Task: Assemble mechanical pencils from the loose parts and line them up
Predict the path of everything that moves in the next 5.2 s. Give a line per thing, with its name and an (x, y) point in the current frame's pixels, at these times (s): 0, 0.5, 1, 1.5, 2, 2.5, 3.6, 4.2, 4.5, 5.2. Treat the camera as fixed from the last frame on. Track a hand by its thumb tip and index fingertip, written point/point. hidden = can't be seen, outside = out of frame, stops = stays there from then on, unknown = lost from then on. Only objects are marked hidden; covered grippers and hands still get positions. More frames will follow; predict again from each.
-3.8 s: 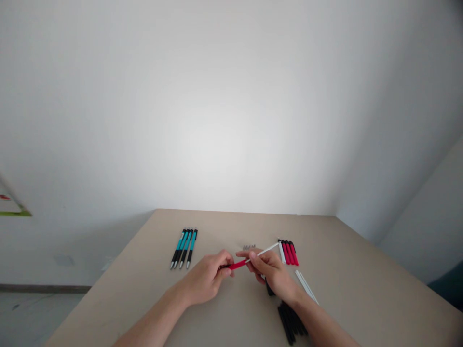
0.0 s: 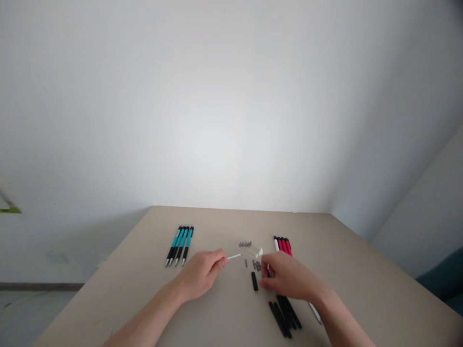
small metal spring: hidden hidden hidden (248, 257) (247, 257) (240, 263) (240, 261) (239, 263) stops
long black inner tube: (277, 320) (277, 320) (277, 320) (277, 320) (277, 320) (277, 320) (270, 314) (254, 264) stops
left hand: (226, 259)/(217, 272) (227, 260)/(220, 275) (227, 261)/(221, 276) (228, 262)/(221, 276) (227, 261)/(221, 276) (230, 269)/(226, 278) stops
right hand: (269, 284)/(267, 280) (263, 260)/(265, 265) (268, 264)/(267, 269) (252, 260)/(252, 264) (252, 255)/(251, 261) (243, 262)/(242, 268) (270, 300)/(276, 299) (253, 269)/(253, 272) (252, 263)/(252, 265) (248, 265)/(245, 267)

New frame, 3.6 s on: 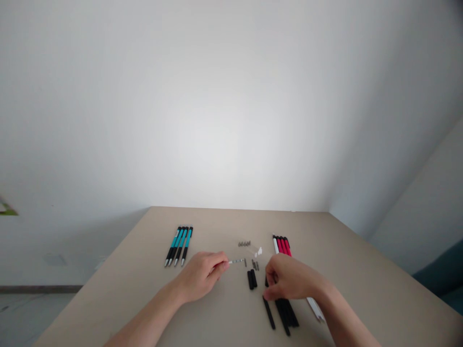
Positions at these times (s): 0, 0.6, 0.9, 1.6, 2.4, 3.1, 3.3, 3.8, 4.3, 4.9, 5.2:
long black inner tube: (268, 312) (253, 263) (255, 261) (253, 262) (239, 265) (236, 261) (233, 263) (231, 262) (232, 263) stops
left hand: (228, 263)/(222, 277) (228, 264)/(222, 277) (228, 263)/(222, 276) (228, 265)/(224, 277) (227, 270)/(228, 260) (226, 267)/(225, 268) stops
right hand: (268, 298)/(275, 297) (251, 268)/(251, 271) (250, 262)/(250, 264) (246, 264)/(244, 266) (230, 269)/(230, 269) (237, 265)/(236, 266) (235, 263)/(236, 271) (236, 261)/(239, 276) stops

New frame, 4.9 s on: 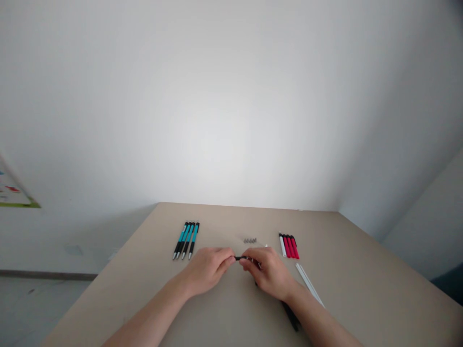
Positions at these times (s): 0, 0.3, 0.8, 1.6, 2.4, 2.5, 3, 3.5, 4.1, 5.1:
long black inner tube: (241, 257) (240, 259) (236, 258) (238, 265) (236, 262) (239, 258) (233, 251) (234, 252) (233, 249) (235, 254)
left hand: (233, 258)/(231, 267) (234, 260)/(232, 266) (235, 260)/(231, 268) (237, 268)/(230, 271) (236, 262)/(234, 268) (235, 259)/(233, 265) (231, 253)/(227, 263) stops
right hand: (243, 260)/(246, 272) (242, 260)/(243, 270) (241, 258)/(246, 273) (241, 257)/(249, 276) (242, 261)/(254, 276) (249, 249)/(257, 264) (268, 243)/(261, 241) (270, 247)/(259, 240) (269, 242)/(258, 232) (261, 250)/(249, 246)

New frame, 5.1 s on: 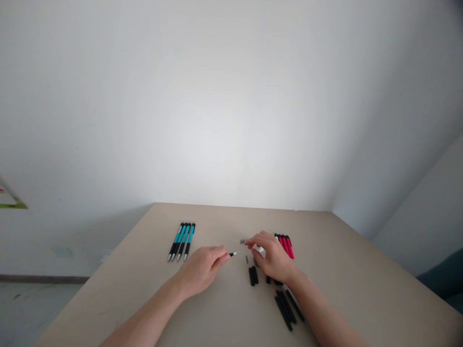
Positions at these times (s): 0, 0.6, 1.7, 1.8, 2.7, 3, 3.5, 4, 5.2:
left hand: (228, 255)/(221, 269) (228, 256)/(222, 268) (231, 266)/(228, 274) (231, 268)/(229, 269) (232, 264)/(227, 276) (233, 265)/(229, 271) (232, 266)/(229, 270) (232, 263)/(229, 271) (228, 256)/(227, 272)
right hand: (257, 251)/(245, 247) (251, 256)/(241, 255) (235, 260)/(235, 268) (237, 258)/(236, 266) (236, 260)/(240, 274) (236, 258)/(242, 272) (238, 256)/(242, 268) (239, 255)/(245, 270) (241, 252)/(242, 260)

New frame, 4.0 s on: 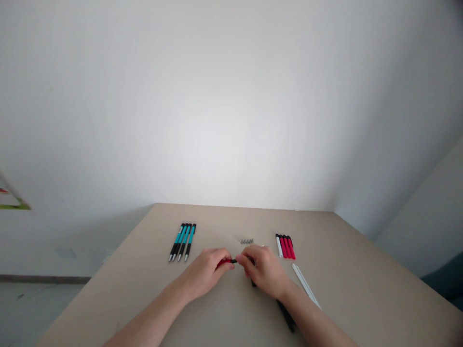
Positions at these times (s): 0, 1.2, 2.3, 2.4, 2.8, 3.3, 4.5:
long black inner tube: (234, 260) (236, 257) (258, 235) (256, 237) (243, 249) (233, 259) (233, 254)
left hand: (233, 264)/(230, 272) (229, 257)/(228, 273) (226, 254)/(223, 265) (226, 253)/(223, 265) (229, 258)/(228, 265) (231, 264)/(230, 268) (229, 257)/(227, 265)
right hand: (240, 256)/(245, 271) (242, 253)/(243, 261) (264, 228)/(265, 237) (262, 230)/(263, 239) (248, 243)/(249, 249) (238, 255)/(238, 260) (261, 236)/(258, 250)

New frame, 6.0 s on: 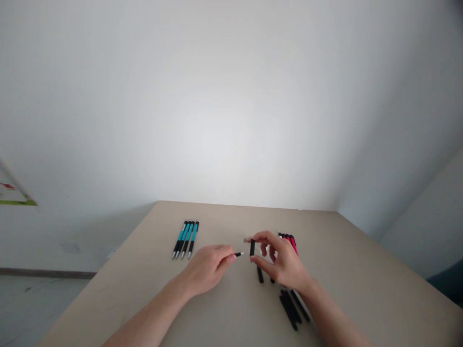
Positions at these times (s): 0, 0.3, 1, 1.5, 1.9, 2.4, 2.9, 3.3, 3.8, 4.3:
black rubber grip: (252, 248) (252, 247) (250, 247) (250, 245) (250, 246) (249, 247) (243, 251) (238, 257) stops
right hand: (254, 257)/(252, 241) (253, 256)/(250, 240) (251, 251)/(247, 246) (257, 241)/(248, 247) (256, 241)/(247, 246) (256, 242)/(245, 248) (250, 248)/(242, 249) (245, 256)/(238, 256) (259, 236)/(259, 242) (258, 241)/(252, 237)

